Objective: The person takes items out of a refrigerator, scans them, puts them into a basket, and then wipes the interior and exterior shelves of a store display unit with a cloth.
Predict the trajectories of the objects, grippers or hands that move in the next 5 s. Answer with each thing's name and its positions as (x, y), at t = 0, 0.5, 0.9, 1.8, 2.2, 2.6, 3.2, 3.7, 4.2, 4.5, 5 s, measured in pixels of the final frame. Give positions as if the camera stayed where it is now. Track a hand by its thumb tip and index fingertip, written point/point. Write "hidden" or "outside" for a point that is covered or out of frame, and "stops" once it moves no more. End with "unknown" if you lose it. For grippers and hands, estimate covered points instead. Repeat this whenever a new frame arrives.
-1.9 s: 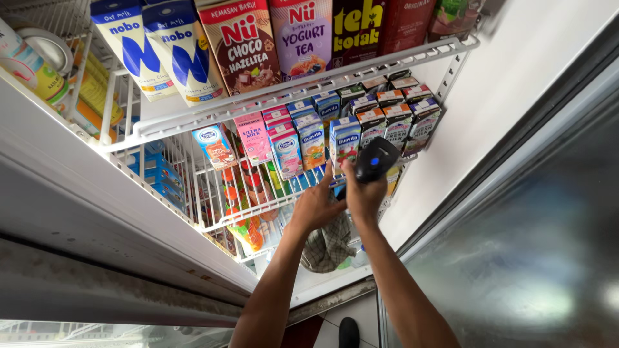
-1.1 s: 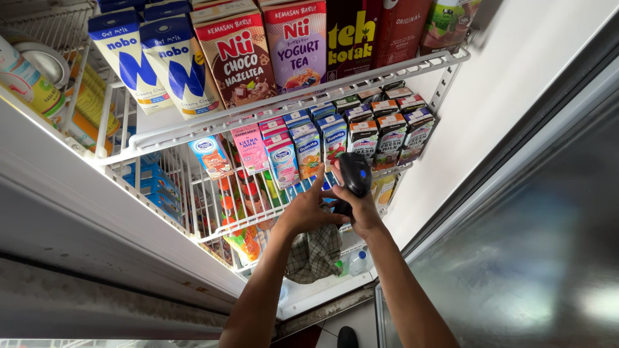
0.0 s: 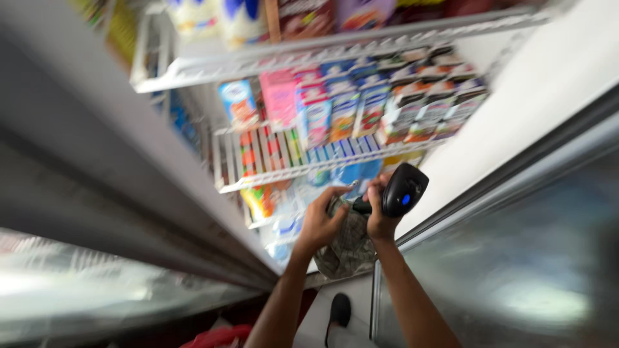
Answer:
black barcode scanner: (403, 190) outside outside outside outside outside outside outside outside outside outside
green checkered cloth: (346, 246) outside outside outside stops
left hand: (346, 205)/(347, 189) outside outside outside outside outside outside outside outside outside outside
right hand: (372, 189)/(381, 175) outside outside outside outside outside outside outside outside outside outside

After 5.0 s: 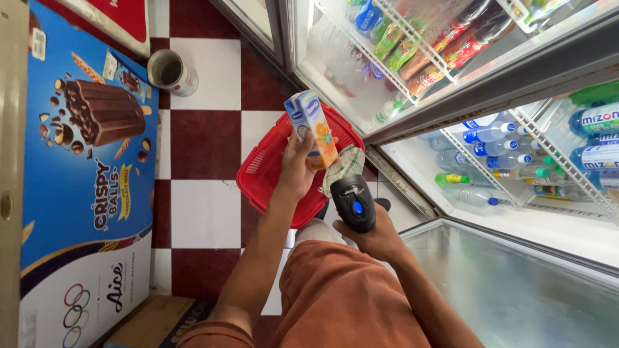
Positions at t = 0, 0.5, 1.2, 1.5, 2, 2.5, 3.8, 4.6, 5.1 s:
black barcode scanner: (354, 202) (365, 210) (437, 204) (558, 206) outside outside (487, 191) (333, 179) (339, 180)
Buavita orange juice carton: (312, 130) (329, 126) (405, 130) (512, 153) outside outside outside hidden hidden
left hand: (306, 137)/(313, 122) (305, 130)/(337, 122) (408, 160)/(418, 116) (508, 192)/(511, 159) outside outside (455, 170)/(452, 170) (310, 199)/(302, 186) (303, 183)/(304, 178)
right hand: (338, 228)/(348, 221) (344, 234)/(346, 222) (407, 221)/(411, 209) (510, 197)/(527, 188) outside outside (460, 181)/(474, 176) (319, 189)/(323, 191) (327, 187)/(335, 178)

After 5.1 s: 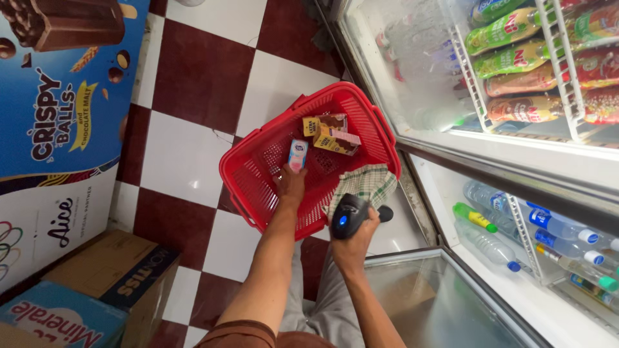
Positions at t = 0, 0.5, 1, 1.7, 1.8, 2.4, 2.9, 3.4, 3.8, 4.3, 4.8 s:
black barcode scanner: (348, 216) (367, 210) (417, 268) outside outside (471, 345) outside outside outside outside outside
green checkered cloth: (368, 186) (368, 186) (402, 221) (411, 284) (426, 280) (392, 283) (379, 294) (367, 271) (384, 305) outside outside
pink and blue strawberry milk carton: (297, 157) (314, 185) (379, 243) (367, 297) (369, 305) outside (377, 302) (397, 316) (472, 344) outside outside
left hand: (301, 176)/(304, 168) (315, 211)/(297, 179) (359, 288)/(362, 223) (353, 311)/(369, 253) (347, 313)/(369, 260) outside/(388, 331) (354, 289)/(394, 265) (403, 306)/(390, 249) (440, 334)/(437, 270) outside outside
right hand: (329, 220)/(343, 212) (346, 223)/(357, 224) (383, 258)/(394, 260) outside/(474, 323) outside/(503, 334) outside/(450, 328) outside outside outside outside outside

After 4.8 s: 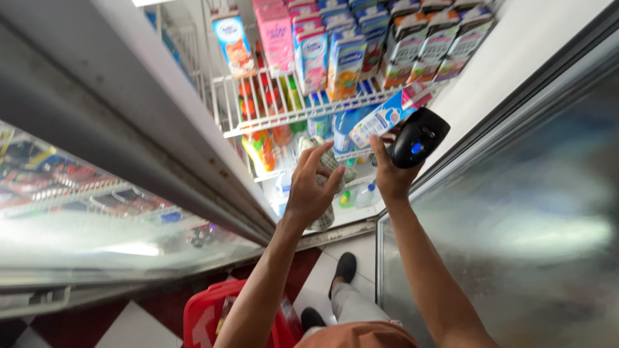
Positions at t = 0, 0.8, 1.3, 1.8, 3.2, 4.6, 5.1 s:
black barcode scanner: (419, 138) (386, 85) (378, 94) (313, 218) (336, 216) (390, 114) (333, 83)
green checkered cloth: (324, 179) (311, 126) (310, 136) (278, 242) (283, 228) (332, 143) (319, 143)
pink and blue strawberry milk carton: (387, 116) (383, 46) (380, 46) (371, 68) (371, 68) (358, 89) (329, 53)
left hand: (341, 170)/(331, 143) (350, 144)/(342, 103) (345, 151)/(339, 110) (281, 233)/(282, 227) (291, 232)/(290, 220) (360, 124)/(337, 83) (310, 89)/(310, 76)
right hand: (371, 139)/(389, 127) (360, 82)/(386, 74) (358, 93)/(377, 82) (293, 223)/(296, 218) (307, 216)/(315, 202) (353, 98)/(401, 85) (322, 85)/(337, 49)

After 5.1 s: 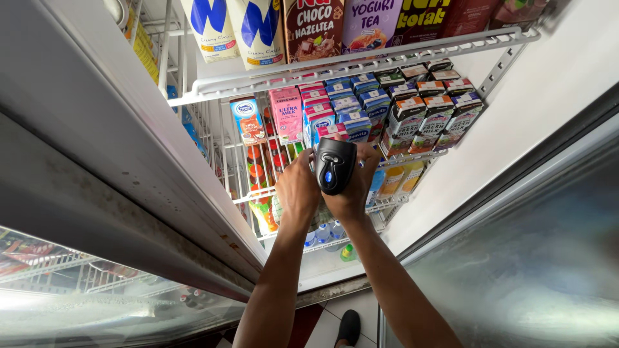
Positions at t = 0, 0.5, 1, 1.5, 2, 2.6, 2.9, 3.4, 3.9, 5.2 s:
black barcode scanner: (335, 165) (337, 171) (325, 244) outside outside outside outside outside outside (337, 200)
green checkered cloth: (320, 213) (319, 215) (286, 326) outside outside outside outside outside outside (306, 290)
yellow Ultra Milk carton: outside outside outside outside outside outside outside outside outside (311, 175)
left hand: (312, 163)/(312, 151) (314, 173)/(305, 157) (271, 297)/(273, 295) outside outside outside outside outside outside (295, 240)/(280, 195)
right hand: (324, 165)/(338, 139) (317, 176)/(330, 166) (297, 244)/(305, 236) outside outside outside outside outside outside (297, 206)/(323, 192)

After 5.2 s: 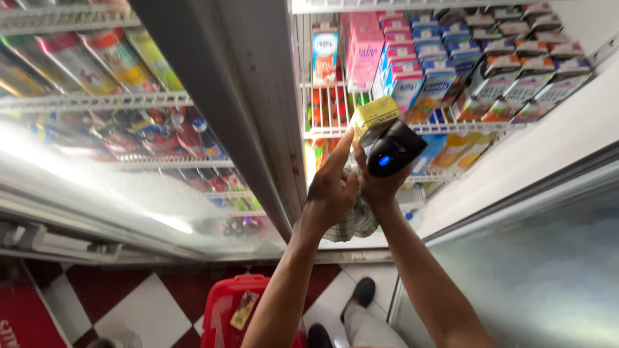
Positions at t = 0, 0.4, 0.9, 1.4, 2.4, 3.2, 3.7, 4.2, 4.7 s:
black barcode scanner: (394, 149) (374, 115) (347, 102) (382, 160) (264, 305) (259, 287) outside outside outside
green checkered cloth: (352, 217) (348, 190) (343, 174) (341, 225) (265, 345) (277, 338) outside outside outside
yellow Ultra Milk carton: (373, 120) (353, 90) (322, 85) (330, 82) hidden hidden hidden hidden hidden
yellow Ultra Milk carton: (244, 309) (244, 309) (244, 309) (244, 309) (244, 309) (247, 316) outside outside outside
left hand: (350, 173)/(346, 127) (346, 133)/(336, 98) (325, 100)/(307, 84) (354, 192)/(336, 168) (260, 314)/(243, 306) (257, 319)/(247, 325) outside outside outside
right hand: (353, 147)/(381, 138) (350, 118)/(373, 106) (333, 115)/(337, 105) (351, 153)/(360, 143) (266, 319)/(262, 307) (264, 304)/(265, 300) outside outside outside

